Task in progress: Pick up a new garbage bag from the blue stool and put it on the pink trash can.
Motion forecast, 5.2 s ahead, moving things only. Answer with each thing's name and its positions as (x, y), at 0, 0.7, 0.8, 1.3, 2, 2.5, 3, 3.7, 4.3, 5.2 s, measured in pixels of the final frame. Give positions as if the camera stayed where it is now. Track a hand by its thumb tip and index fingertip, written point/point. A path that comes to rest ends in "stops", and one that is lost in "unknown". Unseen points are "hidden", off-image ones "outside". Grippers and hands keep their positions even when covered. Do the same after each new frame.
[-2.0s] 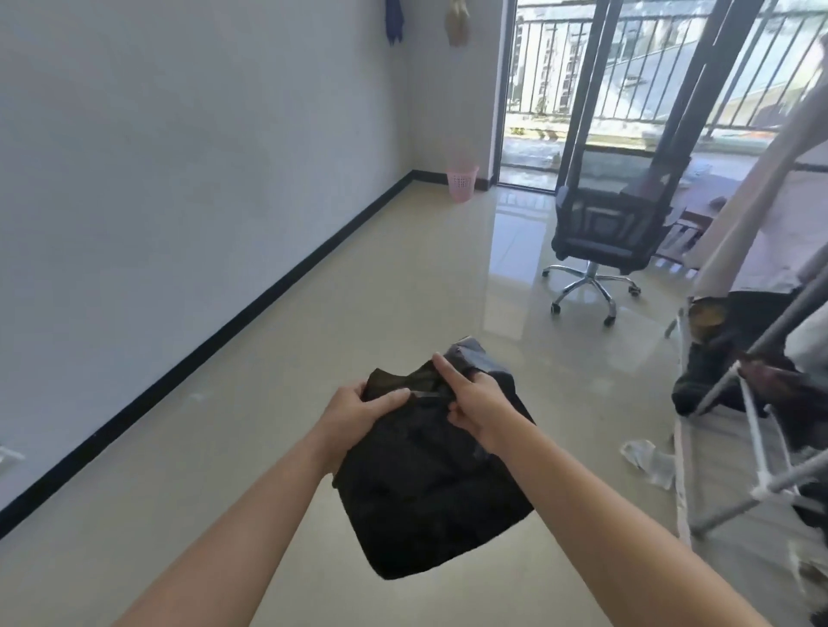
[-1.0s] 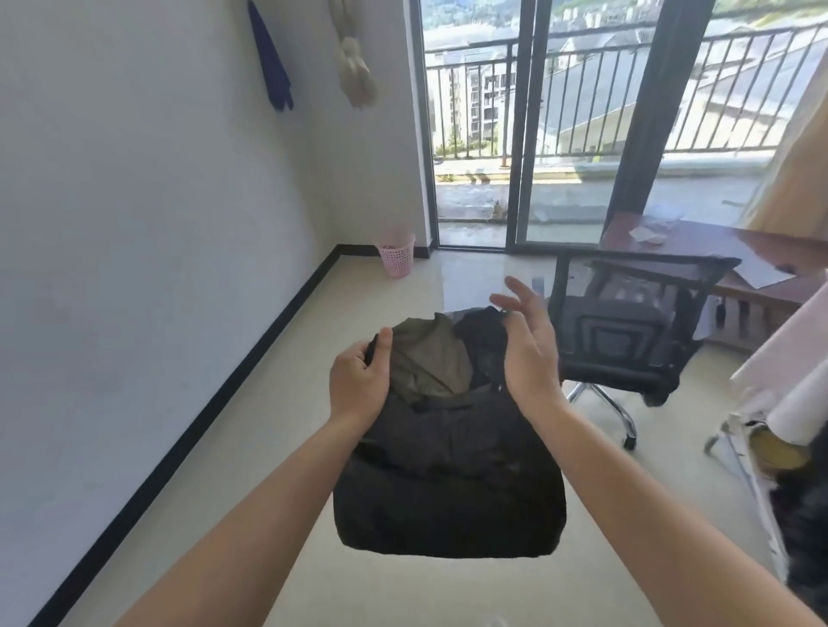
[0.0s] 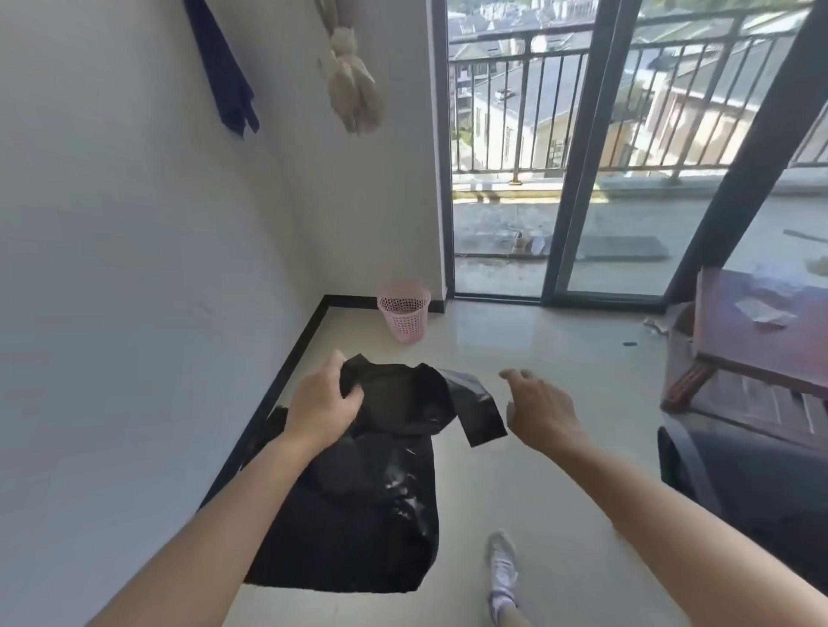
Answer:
black garbage bag: (362, 485) (412, 260) (409, 261) (376, 172) (416, 235) (411, 224) (391, 230) (400, 242) (401, 286) (394, 306)
left hand: (361, 385)/(350, 381) (343, 288)/(334, 277) (351, 280)/(341, 275) (344, 155)/(342, 153) (393, 233)/(389, 238) (394, 223)/(391, 220) (353, 204)/(356, 209) (393, 219)/(393, 234) (377, 284)/(373, 287) (389, 306)/(379, 287)
right hand: (518, 398)/(504, 371) (446, 224)/(434, 208) (432, 233)/(423, 220) (411, 154)/(400, 131) (441, 232)/(437, 222) (419, 237)/(408, 234) (421, 256)/(423, 262) (409, 258)/(422, 253) (413, 280)/(410, 273) (401, 312)/(403, 316)

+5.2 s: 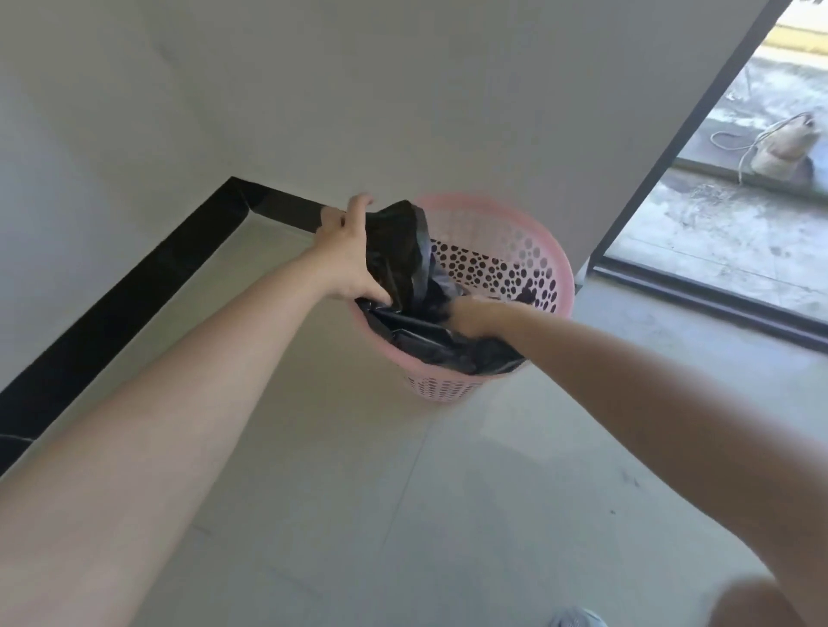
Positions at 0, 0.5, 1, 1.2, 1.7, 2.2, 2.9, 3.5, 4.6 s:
black garbage bag: (417, 297) (457, 243) (469, 271) (472, 271) (472, 274) (456, 282) (469, 279) (471, 294) (462, 255)
pink perforated trash can: (476, 284) (476, 284) (476, 284) (479, 371) (473, 367) (487, 376) (493, 380) (495, 387) (451, 360)
left hand: (395, 301)/(374, 203) (336, 235)/(356, 195) (400, 202)/(395, 214) (408, 194)/(409, 204) (421, 212)/(413, 232) (430, 198)/(427, 157) (420, 192)/(406, 182) (420, 226)/(415, 234) (413, 196)/(381, 169)
right hand: (437, 323)/(443, 335) (587, 225)/(563, 211) (549, 180)/(557, 221) (569, 186)/(572, 221) (536, 228)/(541, 243) (520, 178)/(521, 179) (550, 159)/(562, 174) (556, 210)/(536, 218) (540, 221)/(582, 202)

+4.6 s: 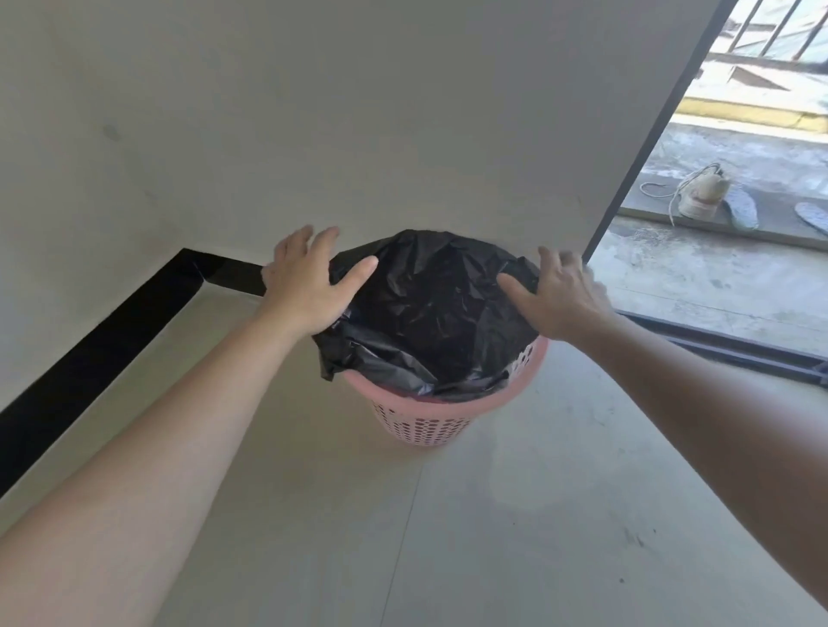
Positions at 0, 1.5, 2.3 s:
black garbage bag: (430, 314) (426, 329) (394, 335)
left hand: (374, 260)/(339, 234) (375, 352)/(352, 383) (327, 318)/(307, 294)
right hand: (504, 275)/(541, 253) (533, 345)/(508, 353) (482, 300)/(464, 324)

